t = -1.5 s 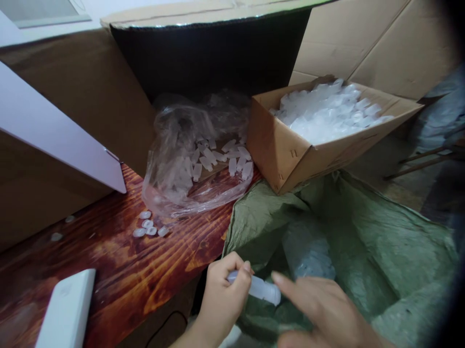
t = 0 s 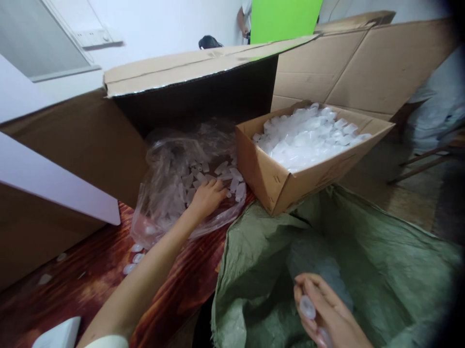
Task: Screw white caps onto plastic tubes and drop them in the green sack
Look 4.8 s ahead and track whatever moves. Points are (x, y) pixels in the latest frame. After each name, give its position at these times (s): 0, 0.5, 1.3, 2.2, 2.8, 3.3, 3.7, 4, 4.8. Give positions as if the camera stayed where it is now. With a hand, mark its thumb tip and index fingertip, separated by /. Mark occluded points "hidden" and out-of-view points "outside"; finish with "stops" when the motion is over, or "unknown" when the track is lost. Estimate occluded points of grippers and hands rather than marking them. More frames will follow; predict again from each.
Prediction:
translucent plastic tube: hidden (252, 311) outside hidden hidden hidden hidden hidden hidden
white plastic cap: (307, 308) (272, 312) outside hidden hidden hidden hidden hidden hidden
translucent plastic tube: hidden hidden hidden hidden (230, 190) (242, 288) (247, 327) (253, 345) (272, 341)
white plastic cap: hidden hidden hidden hidden (301, 290) (274, 302) (278, 337) outside outside
handful of white caps: (324, 335) (301, 313) hidden (362, 297) hidden hidden hidden hidden hidden
left hand: (225, 194)/(226, 193) (262, 315)/(265, 314) (246, 332)/outside (232, 192)/(232, 188) (231, 200)/(230, 187) (262, 286)/(242, 282) (261, 311)/(259, 323) (266, 326)/(263, 347) (292, 327)/outside
right hand: (308, 280)/(294, 287) (283, 320)/(282, 309) outside/(262, 347) (339, 287)/(340, 281) (302, 285)/(289, 282) (279, 309)/(271, 298) (279, 346)/outside (284, 317)/outside outside

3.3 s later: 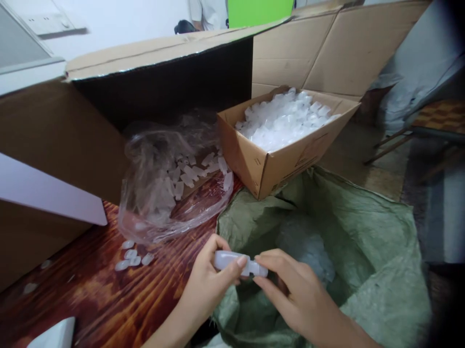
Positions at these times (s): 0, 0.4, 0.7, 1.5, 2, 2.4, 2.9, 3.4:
translucent plastic tube: (230, 262) (236, 295) (242, 308) (258, 302) hidden hidden hidden hidden
white plastic cap: (259, 270) (262, 297) (270, 315) (281, 308) hidden hidden hidden hidden
translucent plastic tube: hidden hidden hidden hidden hidden (218, 176) (239, 265) (246, 298)
white plastic cap: hidden hidden hidden hidden (333, 306) (294, 285) (268, 266) (259, 300)
left hand: (247, 257)/(230, 258) (246, 278)/(247, 291) (251, 290)/(252, 310) (273, 286)/(276, 306) (232, 178)/(226, 176) (220, 184)/(218, 167) (249, 254)/(238, 263) (250, 269)/(253, 292)
right hand: (263, 275)/(255, 266) (262, 302)/(270, 311) (267, 280)/(264, 326) (291, 301)/(289, 319) (319, 269)/(310, 269) (286, 278)/(278, 273) (274, 274)/(264, 264) (281, 320)/(261, 307)

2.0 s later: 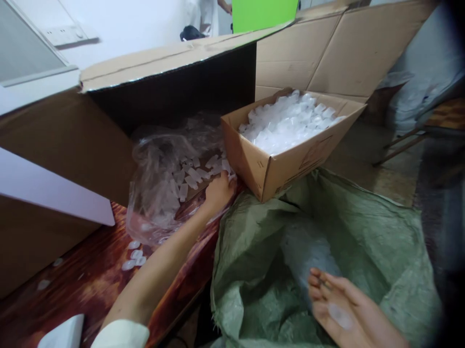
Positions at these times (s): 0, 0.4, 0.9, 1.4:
translucent plastic tube: hidden (222, 179) (242, 269) (249, 302)
white plastic cap: (339, 315) (298, 291) (272, 270) (263, 305)
left hand: (236, 181)/(230, 179) (224, 187)/(222, 170) (252, 258)/(241, 267) (253, 273)/(256, 297)
right hand: (324, 276)/(316, 275) (290, 284)/(282, 279) (278, 280)/(267, 268) (284, 326)/(264, 312)

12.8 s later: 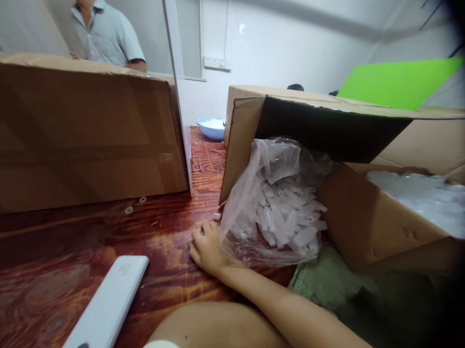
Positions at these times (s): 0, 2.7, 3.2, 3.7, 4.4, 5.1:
translucent plastic tube: hidden hidden hidden (406, 333) outside outside

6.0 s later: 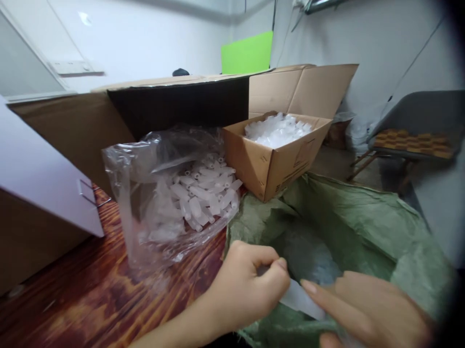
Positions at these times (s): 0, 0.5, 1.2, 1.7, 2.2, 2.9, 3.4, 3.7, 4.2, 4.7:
translucent plastic tube: (289, 293) (296, 277) hidden hidden hidden hidden hidden hidden hidden hidden
white plastic cap: (312, 305) (319, 281) hidden hidden hidden hidden hidden hidden hidden hidden
translucent plastic tube: hidden hidden hidden hidden (276, 266) (272, 294) (283, 288) (280, 286) (288, 283) hidden
white plastic cap: hidden hidden (313, 272) (307, 268) (303, 266) (303, 304) (305, 296) (302, 292) (308, 286) hidden
handful of white caps: (350, 338) (351, 330) (353, 320) (346, 314) (328, 287) hidden hidden hidden (330, 300) (406, 295)
left hand: (283, 266)/(279, 297) (285, 252)/(285, 257) (197, 209)/(201, 205) (202, 210)/(201, 208) (277, 264)/(288, 265) (285, 268)/(263, 299) (280, 263)/(257, 288) (277, 259)/(252, 282) (285, 258)/(272, 292) (224, 213)/(224, 201)

